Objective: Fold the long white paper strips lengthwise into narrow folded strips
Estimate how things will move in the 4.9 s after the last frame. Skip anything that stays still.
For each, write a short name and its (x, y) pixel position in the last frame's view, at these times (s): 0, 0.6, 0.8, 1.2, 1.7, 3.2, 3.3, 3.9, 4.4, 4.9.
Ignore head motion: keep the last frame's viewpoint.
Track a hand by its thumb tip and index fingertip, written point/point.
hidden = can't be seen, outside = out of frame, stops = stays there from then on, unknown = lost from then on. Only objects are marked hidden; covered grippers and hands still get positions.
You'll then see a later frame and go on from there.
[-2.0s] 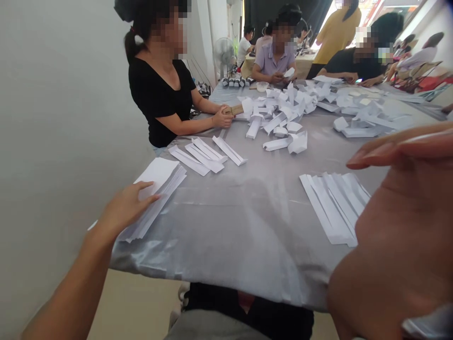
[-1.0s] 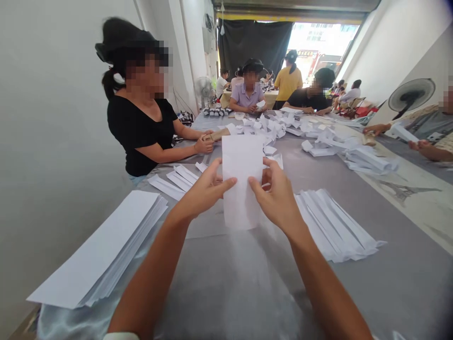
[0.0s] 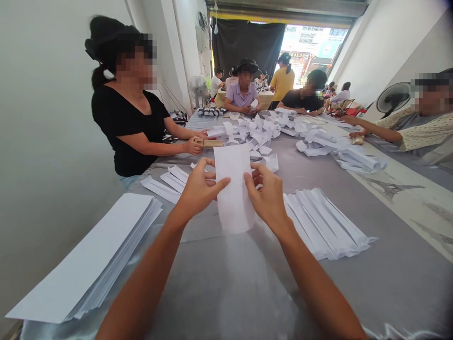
long white paper strip: (234, 187) (196, 166) (198, 171) (203, 180) (212, 185) (227, 188) (225, 190) (235, 200) (246, 175) (237, 168)
left hand: (234, 180)/(219, 169) (187, 153)/(173, 153) (187, 158)/(173, 155) (210, 158)/(198, 156) (224, 171)/(220, 165) (232, 178)/(232, 174) (231, 179)/(231, 176) (242, 206)/(239, 214) (219, 187)/(216, 192) (201, 162)/(193, 160)
right hand: (247, 174)/(245, 168) (228, 192)/(228, 191) (229, 198)/(219, 184) (210, 208)/(212, 178) (221, 187)/(223, 186) (228, 182)/(235, 197) (227, 184)/(235, 197) (241, 171)/(246, 188) (279, 153)/(280, 169) (268, 163)/(272, 168)

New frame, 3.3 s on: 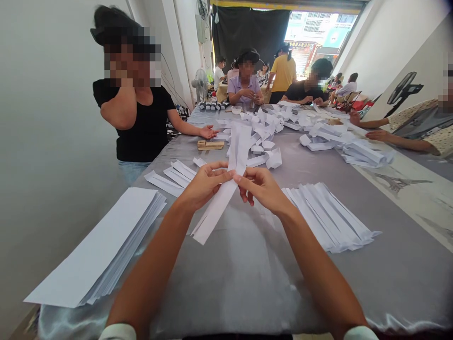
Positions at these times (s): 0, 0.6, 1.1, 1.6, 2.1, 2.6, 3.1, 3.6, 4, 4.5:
long white paper strip: (230, 182) (240, 192) (250, 168) (241, 161) (229, 198) (232, 224) (231, 222) (222, 222) (229, 222) (222, 213)
left hand: (236, 172)/(236, 169) (247, 199)/(244, 207) (223, 180)/(220, 186) (204, 155)/(197, 153) (213, 157)/(206, 156) (235, 168)/(234, 170) (237, 174)/(230, 168) (237, 169)/(238, 171) (246, 184)/(243, 181) (249, 190)/(247, 199)
right hand: (232, 177)/(239, 190) (246, 163)/(250, 181) (284, 146)/(285, 162) (273, 155)/(277, 161) (248, 215)/(251, 211) (232, 178)/(240, 184) (241, 170)/(241, 165) (237, 175)/(238, 171) (237, 175)/(243, 182) (246, 167)/(252, 179)

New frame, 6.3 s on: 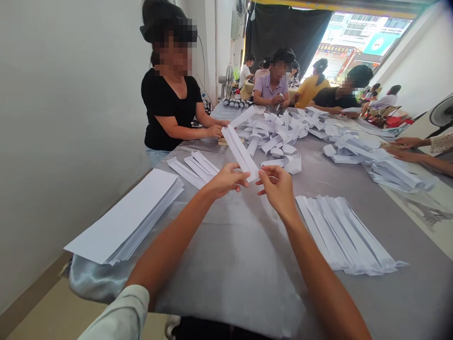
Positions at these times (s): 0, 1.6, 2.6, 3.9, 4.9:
long white paper strip: (241, 153) (232, 161) (218, 163) hidden hidden
long white paper strip: (129, 212) (129, 212) (129, 212) (239, 192) (239, 174)
left hand: (255, 173)/(251, 170) (244, 179)/(240, 170) (198, 175)/(198, 159) (238, 150)/(236, 133) (228, 153)/(225, 139)
right hand: (258, 170)/(261, 169) (250, 182)/(248, 181) (248, 185)/(246, 186) (252, 173)/(248, 178) (252, 185)/(252, 180)

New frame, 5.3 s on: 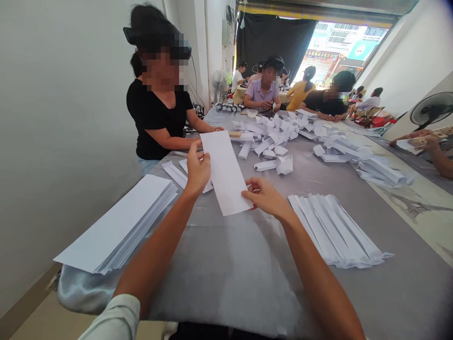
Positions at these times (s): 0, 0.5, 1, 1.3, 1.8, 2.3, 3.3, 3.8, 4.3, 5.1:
long white paper strip: (226, 173) (234, 159) (233, 157) (240, 162) (246, 163) (248, 169) (257, 185) (265, 180) (250, 194) (269, 182)
left hand: (211, 153)/(207, 141) (238, 169)/(231, 152) (239, 181)/(234, 158) (247, 177)/(246, 163) (245, 161)/(247, 167) (250, 175)/(246, 176) (245, 202)/(236, 209) (240, 201)/(237, 206) (236, 218)/(244, 205) (241, 208)/(243, 205)
right hand: (243, 195)/(241, 189) (248, 182)/(247, 175) (251, 169)/(245, 171) (247, 172)/(250, 171) (250, 170)/(251, 180) (242, 177)/(243, 180) (295, 152)/(293, 163) (303, 151)/(300, 159) (282, 158)/(279, 165) (305, 150)/(302, 158)

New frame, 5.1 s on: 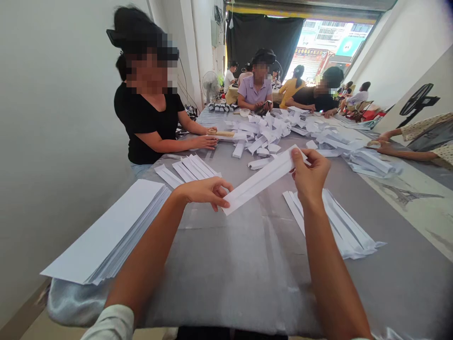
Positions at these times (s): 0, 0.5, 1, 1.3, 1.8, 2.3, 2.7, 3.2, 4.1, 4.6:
long white paper strip: (260, 180) (228, 216) (221, 218) (221, 215) (223, 220) (219, 213) (241, 187) (257, 168) (240, 204) (298, 233)
left hand: (233, 208)/(236, 205) (248, 191)/(249, 187) (245, 185)/(237, 189) (245, 184)/(244, 187) (243, 178)/(234, 191) (245, 180)/(236, 187) (246, 192)/(245, 195) (235, 169)/(234, 176) (209, 155)/(205, 151) (203, 148)/(201, 146)
right hand: (293, 147)/(292, 155) (250, 166)/(247, 169) (244, 167)/(238, 174) (238, 174)/(238, 172) (235, 183)/(241, 184) (241, 174)/(247, 184) (266, 161)/(267, 166) (294, 154)/(295, 150) (265, 226)/(258, 221) (315, 267)/(314, 258)

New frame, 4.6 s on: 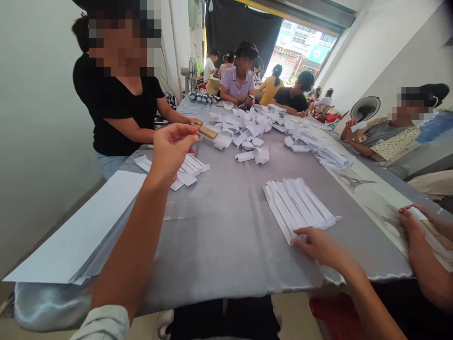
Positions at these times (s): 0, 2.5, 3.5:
long white paper strip: (86, 223) (208, 213) (230, 204)
left hand: (200, 136)/(197, 133) (243, 190)/(254, 194) (225, 199)/(216, 185)
right hand: (294, 239)/(293, 234) (225, 222)/(223, 222) (235, 209)/(237, 197)

